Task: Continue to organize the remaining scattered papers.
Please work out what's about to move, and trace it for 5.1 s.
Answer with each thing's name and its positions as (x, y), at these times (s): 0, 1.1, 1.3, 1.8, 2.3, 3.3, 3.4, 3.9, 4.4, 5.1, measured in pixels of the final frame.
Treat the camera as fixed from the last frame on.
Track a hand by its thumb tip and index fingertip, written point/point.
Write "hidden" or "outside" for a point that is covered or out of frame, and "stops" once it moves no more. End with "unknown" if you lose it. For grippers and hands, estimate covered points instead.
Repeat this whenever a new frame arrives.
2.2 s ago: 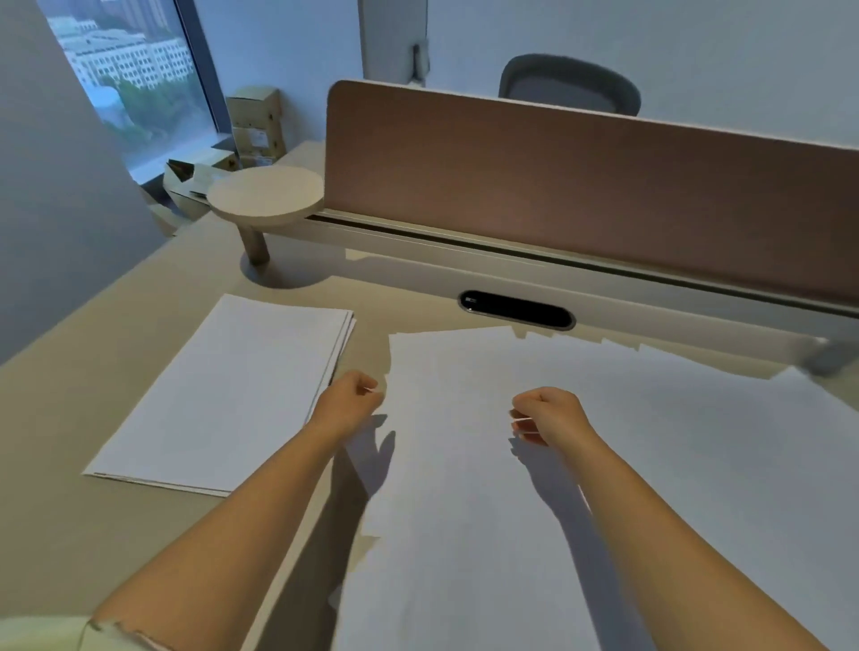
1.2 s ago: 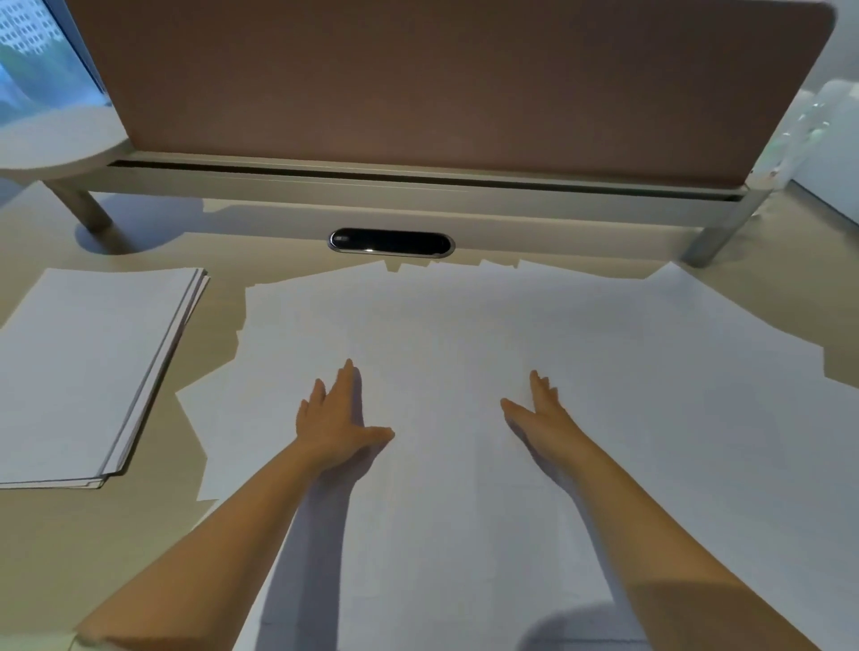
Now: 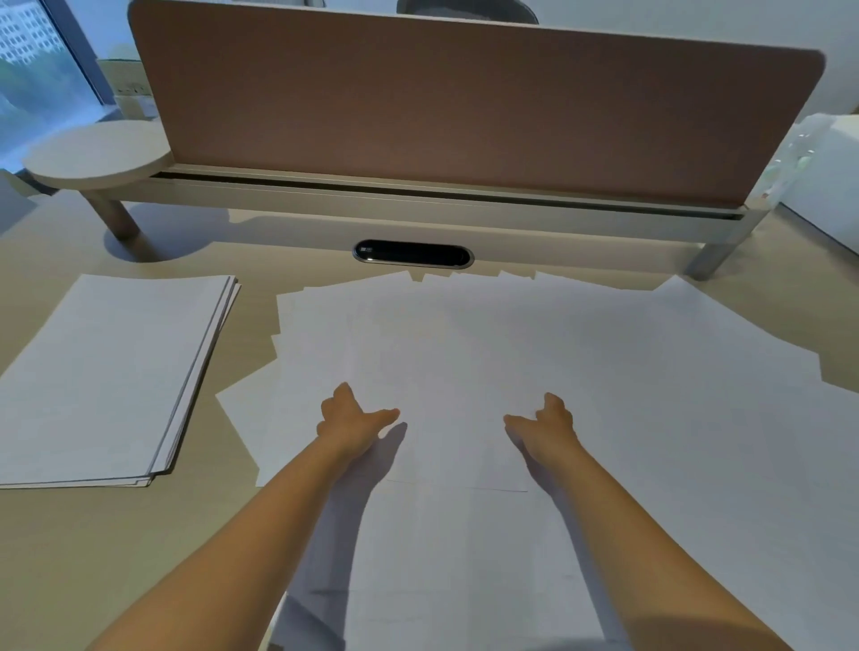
bundle of white paper sheets: (446, 396) (445, 392) (449, 395) (414, 400) (481, 397) (443, 378) (440, 380) (416, 387) (404, 391) (434, 393)
left hand: (394, 405)/(345, 387) (392, 377)/(361, 361) (378, 396)/(345, 387) (336, 431)/(334, 436) (389, 415)/(364, 397) (374, 378)/(367, 385) (367, 388)/(359, 393) (340, 420)/(329, 424) (320, 409)/(321, 411) (366, 391)/(344, 393)
right hand: (500, 418)/(544, 395) (500, 393)/(532, 370) (537, 424)/(563, 413) (479, 447)/(481, 442) (576, 441)/(603, 425) (511, 412)/(510, 406) (506, 406)/(515, 391) (467, 409)/(474, 409) (482, 412)/(486, 424) (491, 393)/(486, 382)

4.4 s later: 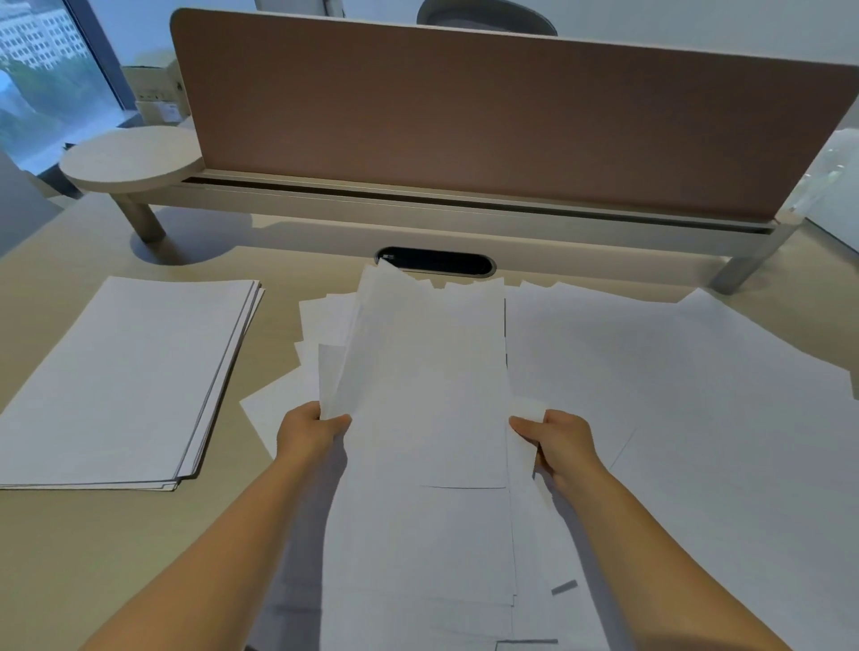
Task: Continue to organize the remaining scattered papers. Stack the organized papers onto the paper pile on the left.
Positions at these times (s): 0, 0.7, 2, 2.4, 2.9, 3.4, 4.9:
bundle of white paper sheets: (429, 400) (458, 402) (459, 230) (462, 269) (459, 310) (457, 311) (146, 366)
left hand: (345, 416)/(345, 417) (390, 399)/(367, 400) (368, 237)/(349, 199) (374, 288)/(375, 261) (386, 268)/(371, 235) (393, 323)/(385, 293) (25, 381)/(46, 364)
right hand: (508, 423)/(512, 436) (516, 403)/(511, 393) (557, 227)/(560, 207) (529, 287)/(536, 264) (531, 273)/(548, 243) (513, 318)/(525, 297) (256, 358)/(242, 350)

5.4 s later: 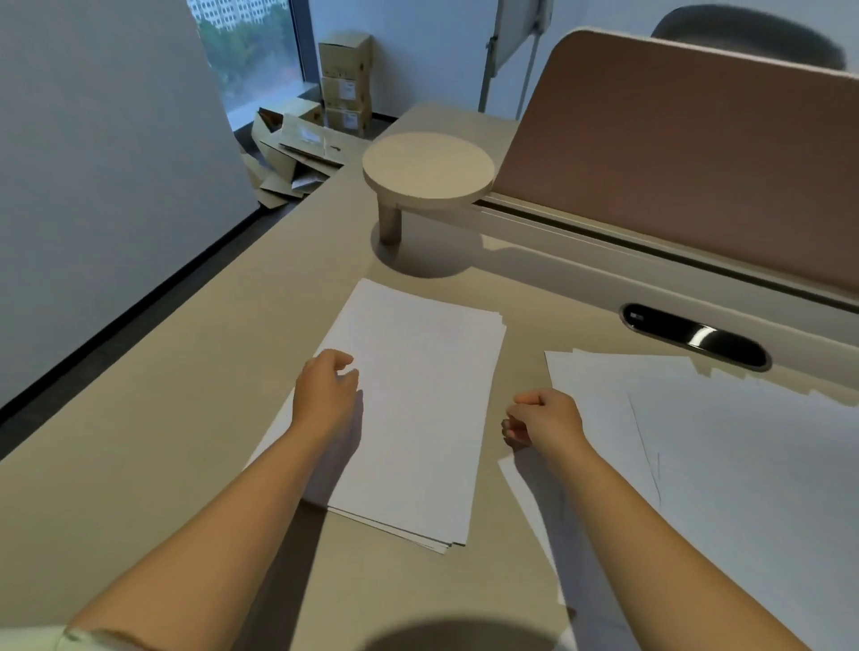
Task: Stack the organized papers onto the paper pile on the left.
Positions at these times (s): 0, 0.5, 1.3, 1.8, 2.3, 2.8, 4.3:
bundle of white paper sheets: hidden hidden (840, 562) (833, 579) (836, 576) (852, 604) (854, 584)
left hand: (347, 368)/(349, 358) (701, 485)/(694, 491) (692, 568)/(638, 522) (675, 489)/(648, 492) (770, 518)/(724, 473) (772, 576)/(693, 525) (757, 537)/(693, 498)
right hand: (515, 416)/(510, 416) outside outside outside outside outside outside

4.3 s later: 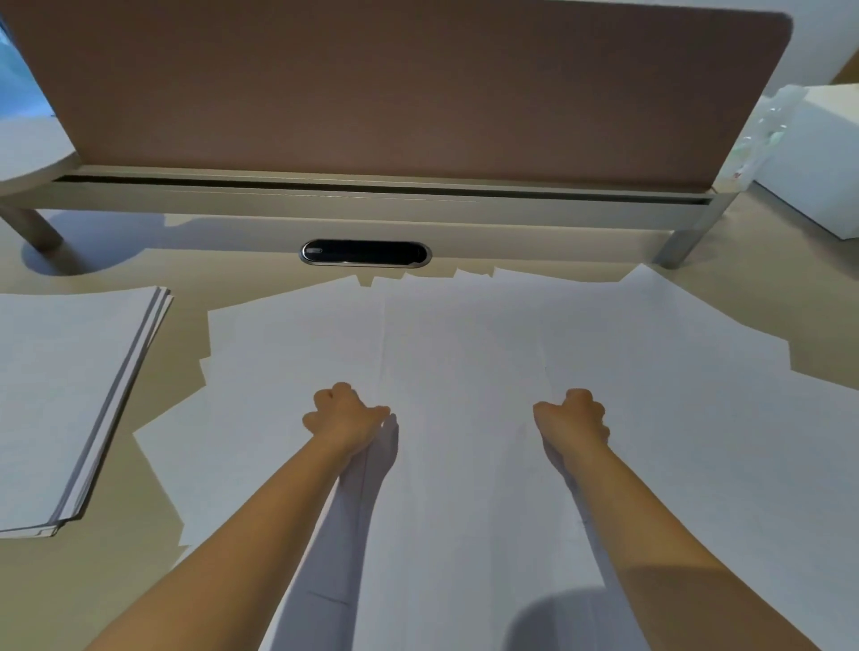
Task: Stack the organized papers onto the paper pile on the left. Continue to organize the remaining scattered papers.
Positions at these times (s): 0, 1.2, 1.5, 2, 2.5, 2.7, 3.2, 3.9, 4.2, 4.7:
bundle of white paper sheets: (464, 409) (399, 166) (393, 298) (398, 310) (398, 329) (399, 319) (415, 307) (295, 349) (112, 379) (36, 414)
left hand: (382, 403)/(347, 391) (282, 217)/(275, 190) (285, 282)/(274, 249) (309, 328)/(300, 288) (319, 343)/(302, 297) (326, 367)/(316, 324) (344, 363)/(326, 329) (174, 396)/(168, 371) outside outside
right hand: (541, 415)/(555, 404) (481, 218)/(493, 207) (491, 278)/(496, 255) (462, 333)/(473, 304) (458, 341)/(469, 311) (452, 349)/(464, 326) (474, 367)/(479, 337) (379, 360)/(373, 369) (211, 378)/(193, 365) (98, 401)/(78, 398)

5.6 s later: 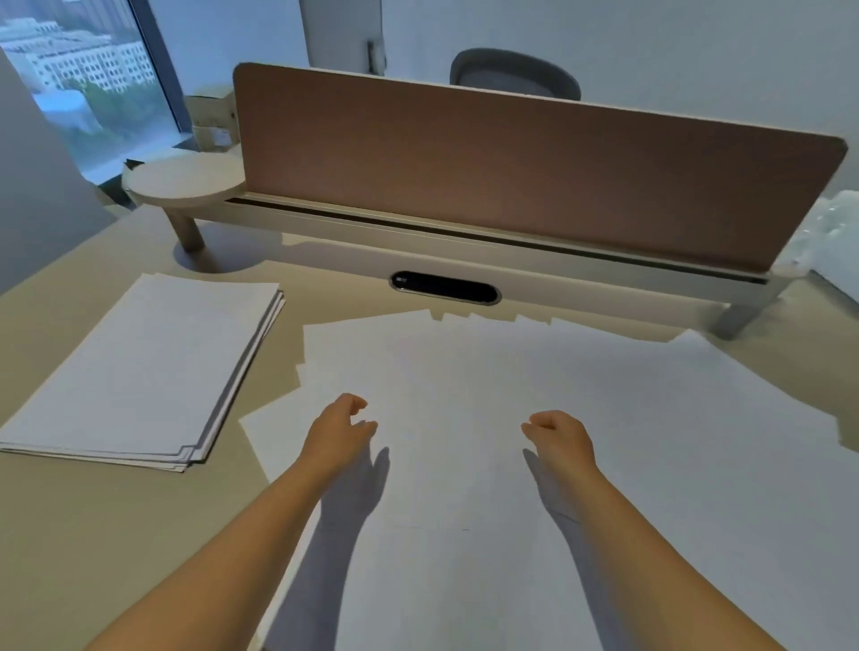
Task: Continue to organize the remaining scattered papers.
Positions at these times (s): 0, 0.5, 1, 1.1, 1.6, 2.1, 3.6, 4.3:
bundle of white paper sheets: hidden (481, 425) (486, 436) (490, 438) (485, 412) (520, 416) (528, 497) (577, 507)
left hand: (375, 416)/(363, 398) (411, 442)/(380, 405) (401, 424)/(362, 409) (417, 424)/(376, 413) (413, 434)/(415, 438) (402, 455)/(380, 448) (470, 466)/(467, 458) (503, 465)/(494, 450)
right hand: (528, 428)/(530, 429) (566, 465)/(600, 436) (579, 454)/(616, 445) (570, 453)/(607, 447) (529, 448)/(543, 444) (598, 462)/(599, 458) (652, 499)/(679, 498) (685, 505)/(731, 494)

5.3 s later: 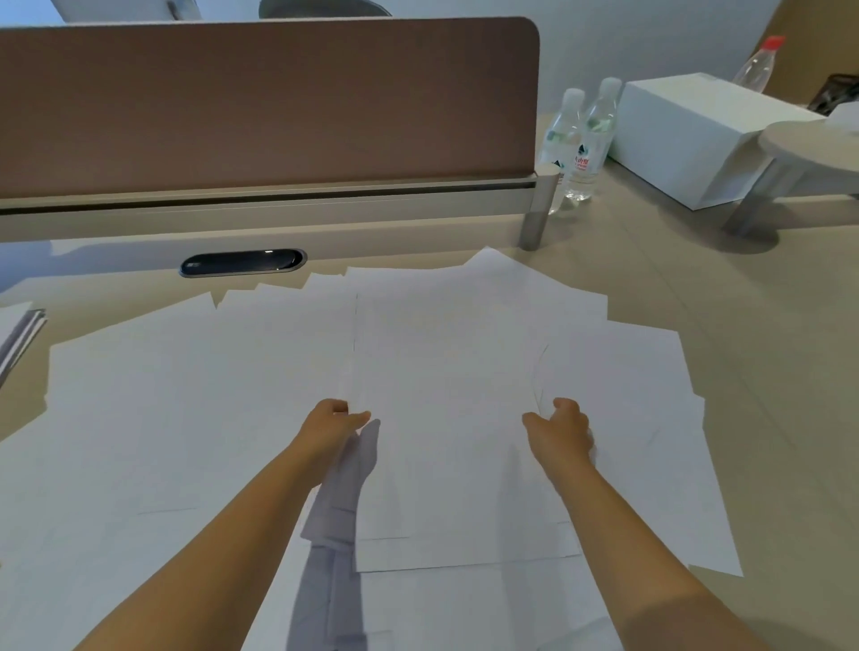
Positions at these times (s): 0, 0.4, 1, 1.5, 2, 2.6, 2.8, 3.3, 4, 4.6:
bundle of white paper sheets: (454, 436) (449, 437) (440, 355) (329, 210) (330, 311) (319, 317) (323, 313) (340, 302) (348, 302) (347, 313)
left hand: (368, 410)/(358, 409) (381, 451)/(371, 443) (347, 366)/(346, 352) (218, 263)/(212, 237) (246, 346)/(238, 315) (242, 300)/(222, 265) (249, 326)/(236, 296) (265, 294)/(246, 270) (294, 361)/(286, 330) (274, 334)/(267, 302)
right hand: (529, 416)/(556, 398) (519, 443)/(521, 442) (503, 389)/(500, 369) (410, 249)/(429, 231) (393, 324)/(409, 295) (389, 276)/(397, 242) (396, 295)/(402, 265) (404, 283)/(411, 254) (399, 339)/(404, 313) (407, 327)/(410, 300)

